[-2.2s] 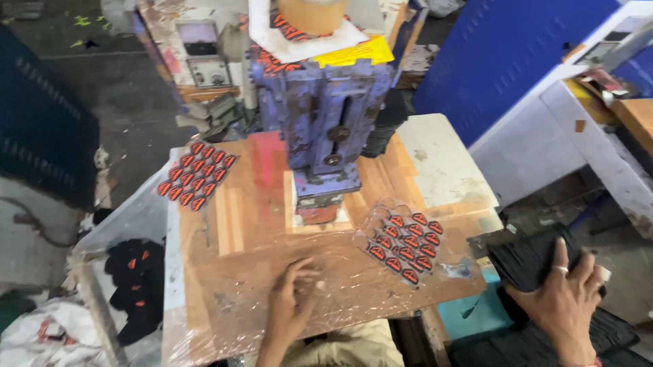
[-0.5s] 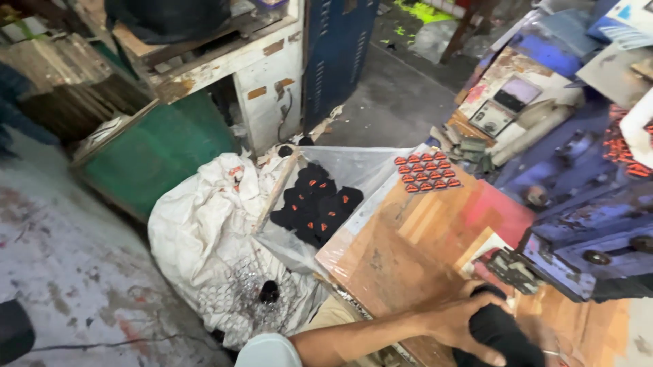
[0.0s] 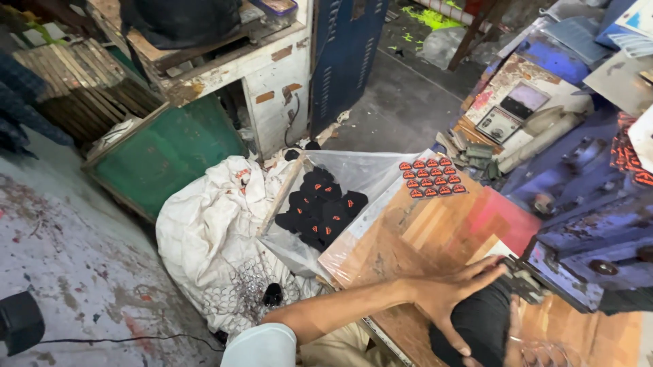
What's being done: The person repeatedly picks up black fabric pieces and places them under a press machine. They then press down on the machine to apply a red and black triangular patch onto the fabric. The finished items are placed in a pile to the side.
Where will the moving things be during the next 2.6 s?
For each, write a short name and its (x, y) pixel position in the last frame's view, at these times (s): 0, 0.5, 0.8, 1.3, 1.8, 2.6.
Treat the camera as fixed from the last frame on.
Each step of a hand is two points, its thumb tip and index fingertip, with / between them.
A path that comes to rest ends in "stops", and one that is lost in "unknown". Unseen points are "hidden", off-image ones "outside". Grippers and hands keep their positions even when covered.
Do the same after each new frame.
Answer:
stack of black fabric pieces: (477, 324) (470, 327) (454, 325) (447, 329) (446, 344) outside
left hand: (461, 355)/(507, 273) outside/(483, 281) outside/(468, 272) (429, 358)/(478, 281) outside/(490, 291) (596, 356)/(572, 314)

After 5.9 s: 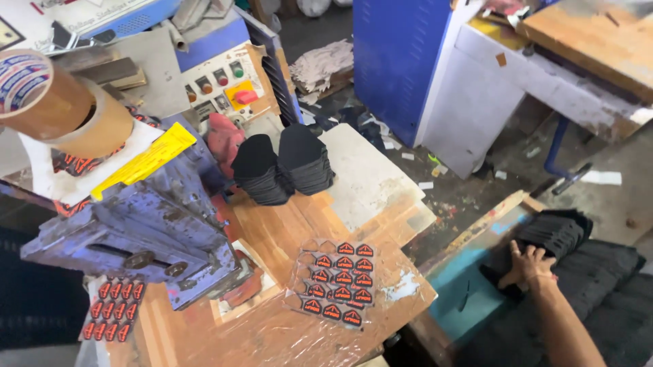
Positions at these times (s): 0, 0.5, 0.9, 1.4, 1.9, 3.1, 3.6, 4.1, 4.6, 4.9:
stack of black fabric pieces: (518, 253) (504, 252) (509, 227) (241, 352) (222, 358) outside outside outside outside outside
right hand: (504, 283)/(511, 240) (489, 281)/(497, 236) (497, 254)/(542, 197) outside/(249, 312) outside/(277, 333) outside/(253, 339) outside/(262, 333) outside/(254, 344) outside/(241, 339) outside/(251, 334)

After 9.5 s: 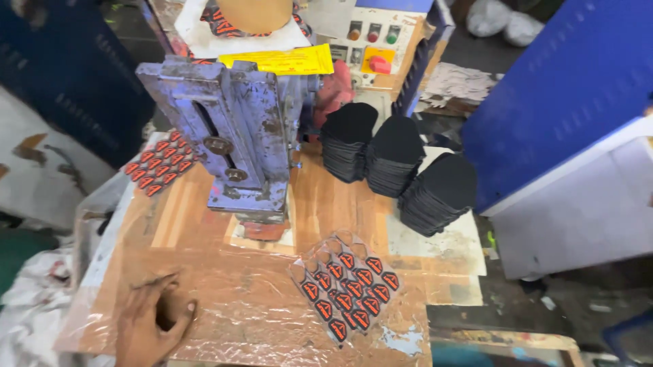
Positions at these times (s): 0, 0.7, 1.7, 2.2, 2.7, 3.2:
stack of black fabric pieces: hidden outside (211, 306) (217, 295) (208, 301) (201, 304)
left hand: (190, 304)/(175, 272) (209, 304)/(194, 275) (219, 331)/(209, 311) (247, 330)/(240, 307) (253, 326)/(238, 296) (232, 328)/(221, 300)
right hand: outside/(552, 337) outside (255, 337)/(216, 270) (244, 330)/(222, 258) (207, 338)/(228, 248) (192, 312)/(239, 255)

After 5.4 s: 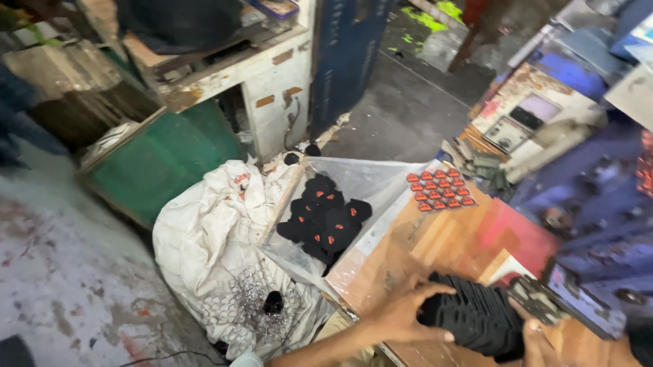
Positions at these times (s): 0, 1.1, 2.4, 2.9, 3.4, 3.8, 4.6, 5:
stack of black fabric pieces: (475, 316) (484, 314) (457, 297) (466, 295) (452, 291) (460, 294) (440, 267) (443, 260)
left hand: (448, 342)/(452, 291) (452, 329)/(480, 290) (411, 306)/(414, 261) unknown

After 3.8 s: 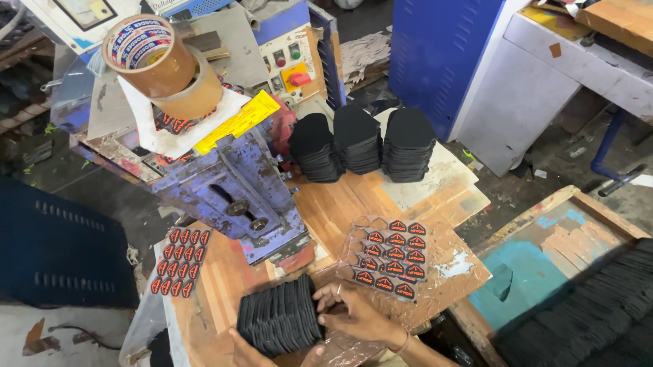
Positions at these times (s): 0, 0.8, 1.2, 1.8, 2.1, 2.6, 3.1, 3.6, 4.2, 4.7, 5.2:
stack of black fabric pieces: (279, 317) (238, 338) (231, 335) (232, 321) (237, 319) (229, 338) (245, 329) (255, 327) (331, 267) (360, 177) (358, 182)
partly used clear sheet of red and black patches: (386, 257) (386, 257) (386, 257) hidden hidden hidden hidden hidden (400, 264) (411, 274) (411, 274)
left hand: (319, 340)/(235, 330) (252, 366)/(207, 337) (245, 354)/(206, 337) (239, 330)/(211, 319) (236, 339)/(206, 326) outside/(216, 337) (232, 363)/(234, 329) (240, 359)/(241, 326) (326, 291)/(316, 263) (368, 180)/(333, 191) (342, 190)/(319, 185)
right hand: (321, 321)/(316, 300) (242, 361)/(248, 348) (230, 350)/(229, 343) (235, 330)/(221, 327) (277, 287)/(276, 279) (327, 275)/(317, 257) (330, 272)/(322, 261) (362, 222)/(354, 215) (407, 283)/(404, 272) (428, 227)/(432, 201) (439, 146)/(427, 142)

